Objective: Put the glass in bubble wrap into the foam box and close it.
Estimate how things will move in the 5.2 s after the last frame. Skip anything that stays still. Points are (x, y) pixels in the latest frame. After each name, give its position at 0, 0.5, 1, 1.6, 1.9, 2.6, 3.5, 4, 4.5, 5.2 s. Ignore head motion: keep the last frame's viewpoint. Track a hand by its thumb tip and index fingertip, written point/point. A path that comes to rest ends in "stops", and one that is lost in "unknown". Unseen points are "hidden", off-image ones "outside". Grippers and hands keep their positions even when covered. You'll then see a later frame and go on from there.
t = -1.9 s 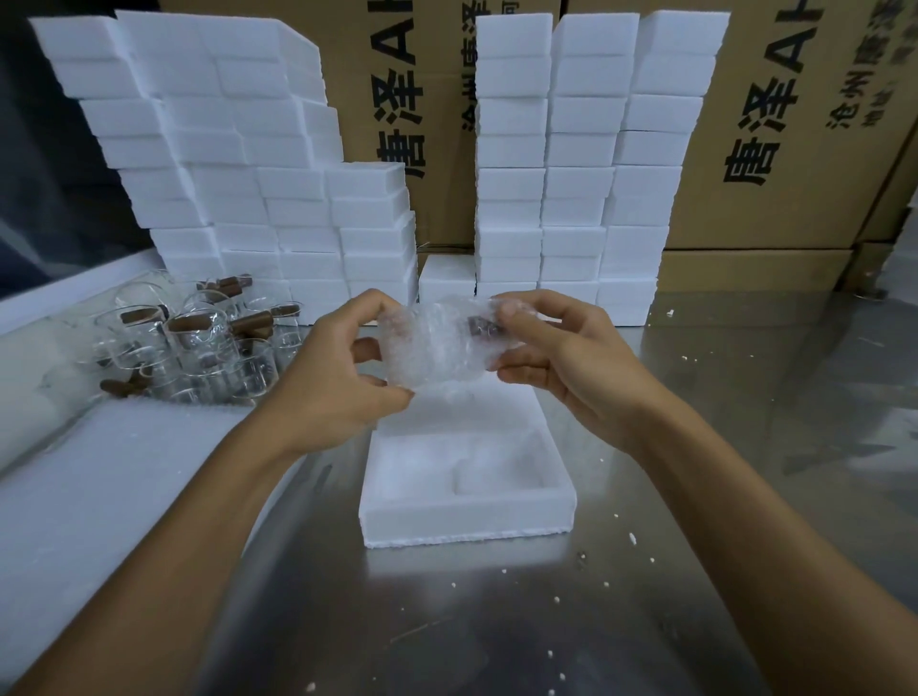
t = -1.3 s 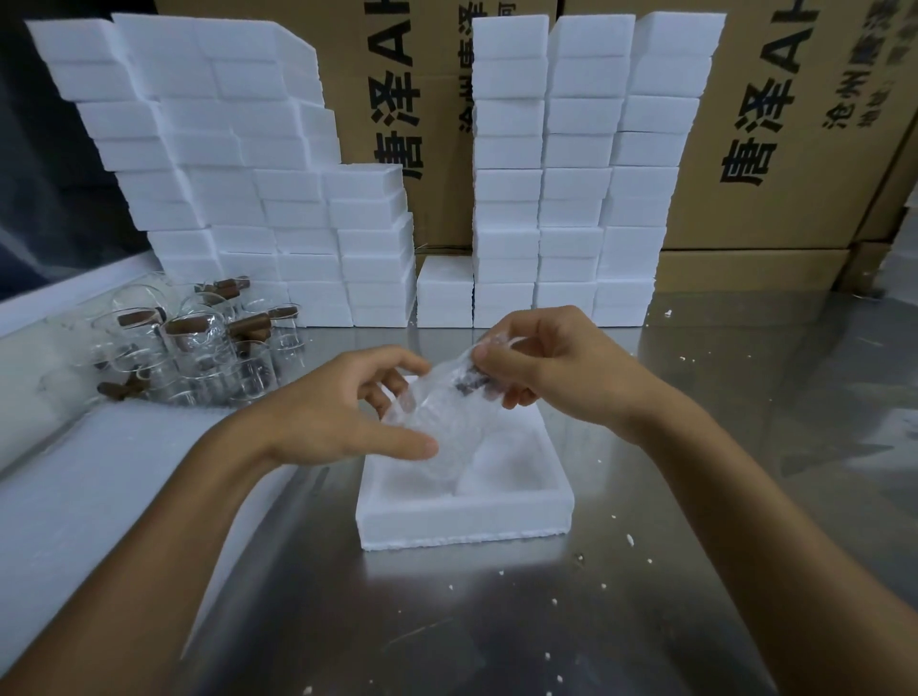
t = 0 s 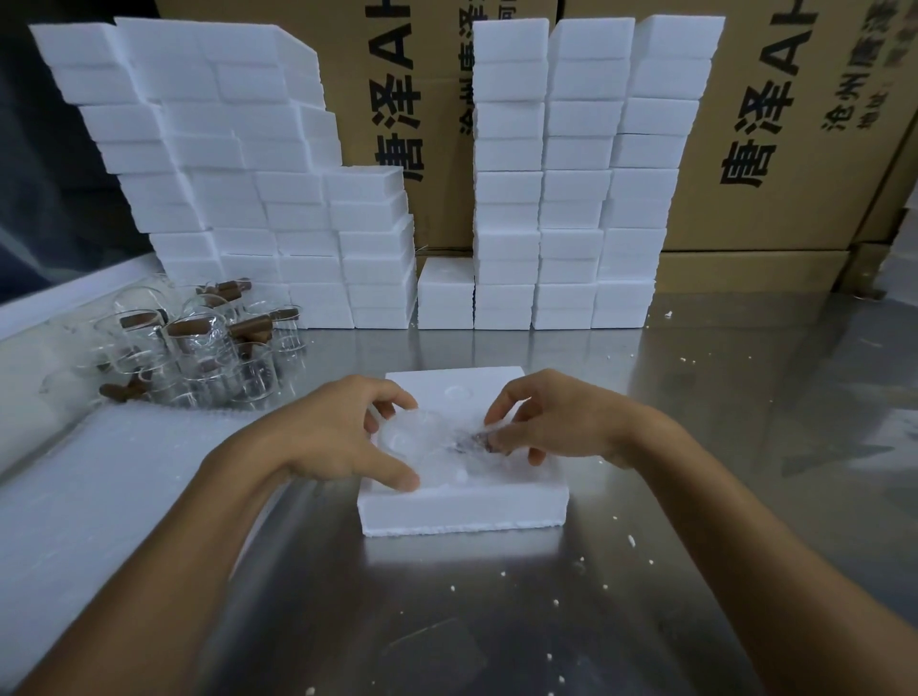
white foam box base: (463, 485) (463, 485) (463, 485) (467, 498) (460, 472) (439, 446) (431, 461) (419, 461) (414, 450) (406, 464)
white foam box lid: (455, 390) (455, 390) (452, 401) (476, 420) (465, 400) (436, 383) (437, 397) (435, 395) (431, 387) (419, 383)
left hand: (423, 484)/(421, 403) (400, 356)/(384, 354) (388, 396)/(393, 371) (421, 400)/(405, 378) (400, 367)/(385, 366) (389, 375)/(357, 349) (408, 433)/(377, 377) (400, 437)/(371, 380) (382, 412)/(319, 376) (411, 382)/(418, 392)
right hand: (487, 435)/(490, 429) (520, 356)/(538, 352) (507, 362)/(512, 383) (523, 384)/(527, 412) (515, 363)/(527, 384) (489, 378)/(487, 376) (480, 422)/(504, 365) (483, 454)/(496, 365) (473, 457)/(497, 370) (459, 465)/(448, 381)

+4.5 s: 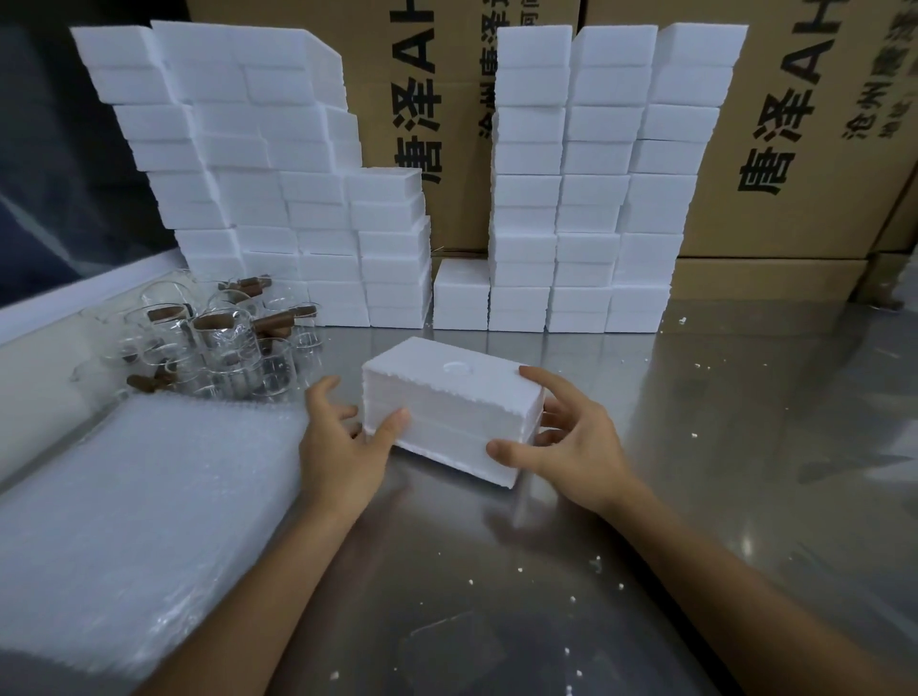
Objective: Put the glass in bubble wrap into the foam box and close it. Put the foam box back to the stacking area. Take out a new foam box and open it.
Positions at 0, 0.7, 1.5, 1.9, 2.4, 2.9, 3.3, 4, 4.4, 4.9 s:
white foam box base: (448, 442) (453, 454) (456, 293) (451, 267) stops
white foam box lid: (453, 385) (445, 380) (459, 246) (451, 234) (459, 232) (451, 240) stops
white foam box base: (389, 215) (389, 215) (389, 215) (389, 215) (389, 215) (389, 215) (380, 217) (391, 204) (431, 275) (440, 424)
white foam box lid: (384, 185) (384, 185) (384, 185) (384, 185) (384, 185) (384, 185) (377, 185) (389, 170) (442, 231) (452, 375)
left hand: (401, 408)/(340, 372) (432, 380)/(436, 390) (416, 417)/(406, 442) (422, 418)/(412, 441) (422, 423)/(411, 445) (423, 422)/(411, 442) (424, 423)/(424, 412) (420, 422)/(405, 447) (414, 418)/(411, 435) (382, 389)/(360, 364)
right hand: (491, 454)/(515, 370) (477, 462)/(468, 380) (463, 329)/(481, 261) (469, 289)/(461, 237) (449, 330)/(460, 276) (406, 275)/(414, 256) (389, 232)/(398, 158) (413, 223)/(402, 162) (471, 315)/(495, 237) (505, 445)/(526, 364)

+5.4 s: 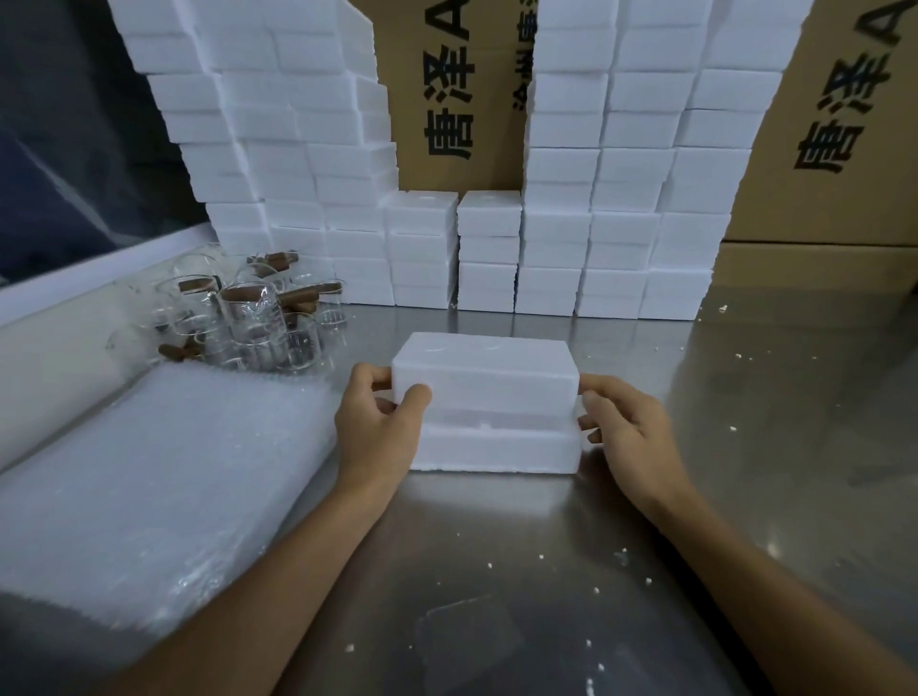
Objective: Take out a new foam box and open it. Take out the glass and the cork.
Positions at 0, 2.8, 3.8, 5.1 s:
white foam box base: (495, 446) (493, 473) stops
clear glass with wooden handle: hidden (332, 290) (513, 330) (517, 322)
bubble wrap sheet: (169, 481) (169, 481) (183, 469) (223, 445)
left hand: (420, 387)/(406, 380) (429, 390)/(439, 391) (331, 379)/(297, 388) (383, 321)/(373, 359)
right hand: (587, 402)/(560, 386) (301, 302)/(355, 316) (517, 311)/(520, 349) (502, 314)/(523, 323)

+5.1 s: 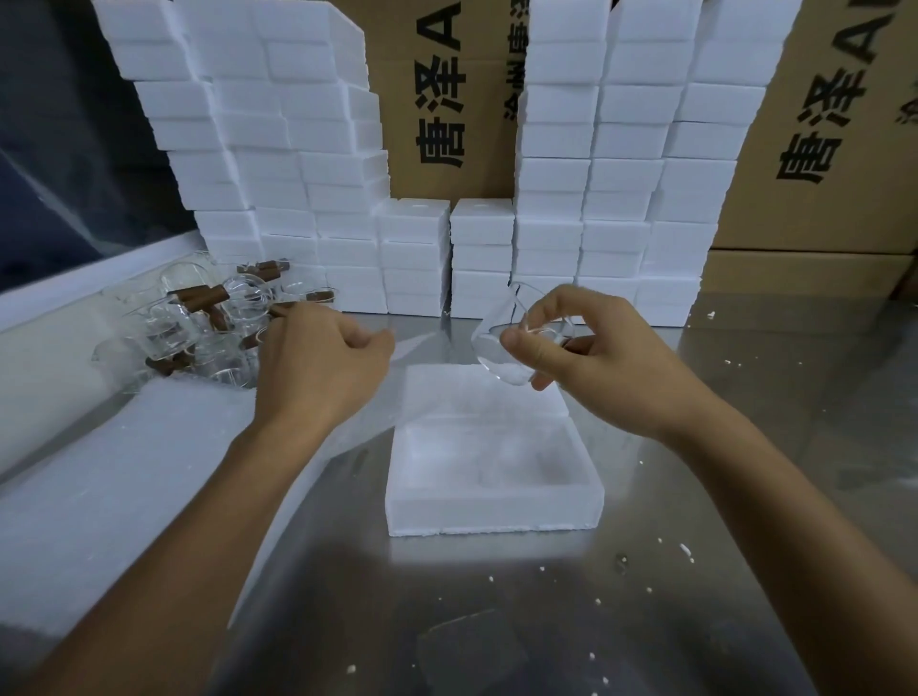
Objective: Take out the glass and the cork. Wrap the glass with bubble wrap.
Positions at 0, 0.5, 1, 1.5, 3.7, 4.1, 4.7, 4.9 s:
clear glass with wooden handle: (516, 334) (513, 321) (498, 339) (499, 354) (460, 391) (454, 386) (457, 345) (481, 353)
bubble wrap sheet: (215, 459) (277, 450) (451, 349) (470, 339) (502, 416) (485, 403) (484, 303) (524, 300)
left hand: (380, 333)/(371, 371) (338, 400)/(379, 358) (435, 389)/(454, 267) (463, 419)/(498, 283) (442, 349)/(459, 349) (450, 361)/(458, 354) (434, 308)/(441, 305) (477, 337)/(475, 319)
right hand: (502, 327)/(523, 335) (508, 302)/(520, 284) (518, 279)/(467, 328) (503, 331)/(505, 324) unknown

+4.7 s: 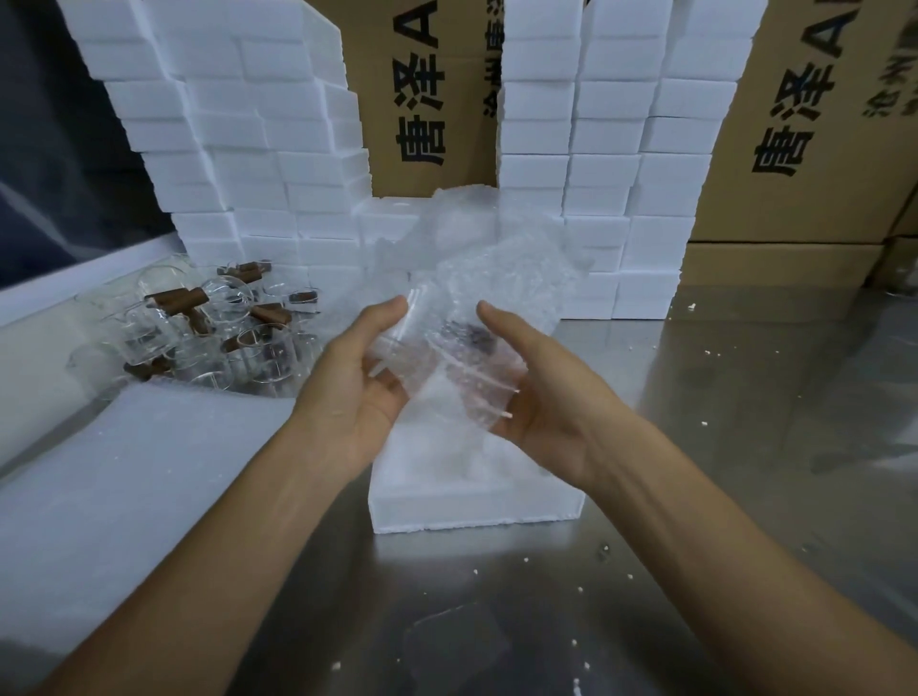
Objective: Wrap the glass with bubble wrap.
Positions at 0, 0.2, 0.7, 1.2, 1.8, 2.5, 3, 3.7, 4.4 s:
clear glass with wooden handle: (436, 342) (461, 349) (457, 369) (445, 386) (431, 380) (442, 381) (456, 387) (480, 375) (453, 359)
bubble wrap sheet: (459, 299) (497, 294) (493, 303) (459, 331) (430, 338) (436, 355) (445, 362) (479, 372) (457, 344)
left hand: (412, 305)/(421, 302) (456, 333)/(454, 315) (451, 316)/(470, 327) (400, 299)/(413, 311) (367, 294)/(391, 297) (374, 287)/(418, 281) (375, 301)/(347, 287) (516, 447)/(488, 406) (469, 382)/(455, 318)
right hand: (470, 312)/(462, 332) (501, 311)/(500, 318) (507, 313)/(508, 323) (484, 330)/(487, 341) (488, 310)/(483, 325) (474, 340)/(482, 374) (501, 332)/(537, 377) (524, 296)/(543, 365) (493, 329)/(486, 314)

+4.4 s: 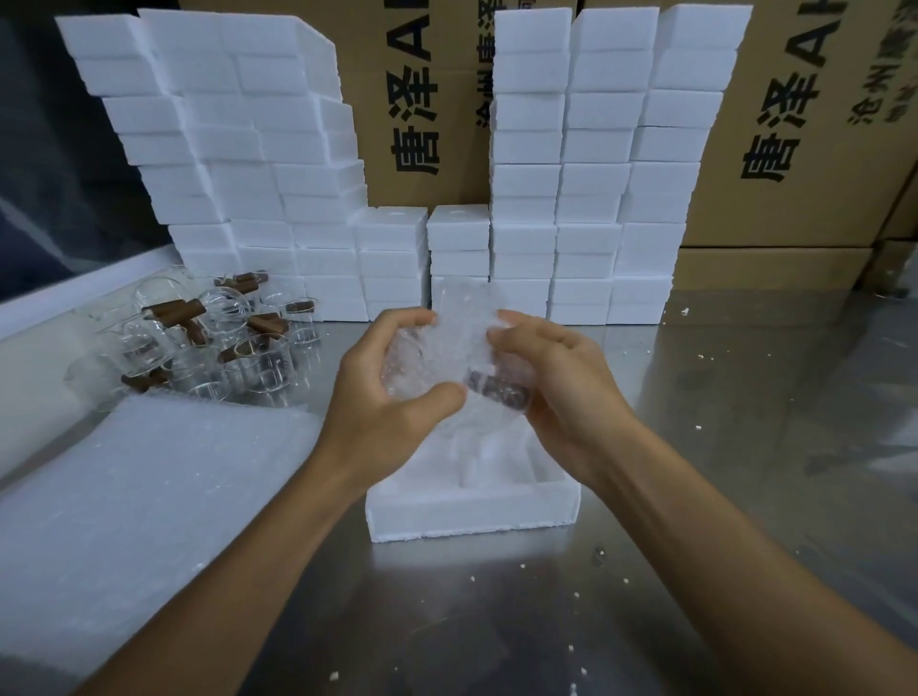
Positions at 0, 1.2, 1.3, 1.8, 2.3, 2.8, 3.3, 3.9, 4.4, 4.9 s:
clear glass with wooden handle: (448, 367) (436, 397) (431, 395) (448, 371) (462, 406) (450, 418) (443, 365) (454, 377) (432, 437) (441, 448)
bubble wrap sheet: (452, 353) (434, 397) (431, 391) (446, 370) (462, 404) (446, 418) (442, 365) (453, 377) (429, 437) (438, 448)
left hand: (463, 390)/(449, 327) (451, 343)/(441, 371) (440, 333)/(463, 365) (417, 348)/(463, 355) (427, 453)/(450, 369) (428, 464)/(433, 407) (420, 417)/(427, 352) (450, 396)/(417, 358) (417, 470)/(432, 401) (442, 489)/(442, 403)
right hand: (487, 337)/(480, 323) (404, 440)/(420, 360) (419, 416)/(438, 362) (449, 357)/(443, 363) (459, 467)/(438, 404) (450, 472)/(451, 426) (481, 344)/(477, 323) (502, 312)/(505, 329) (460, 399)/(469, 400) (484, 445)/(493, 437)

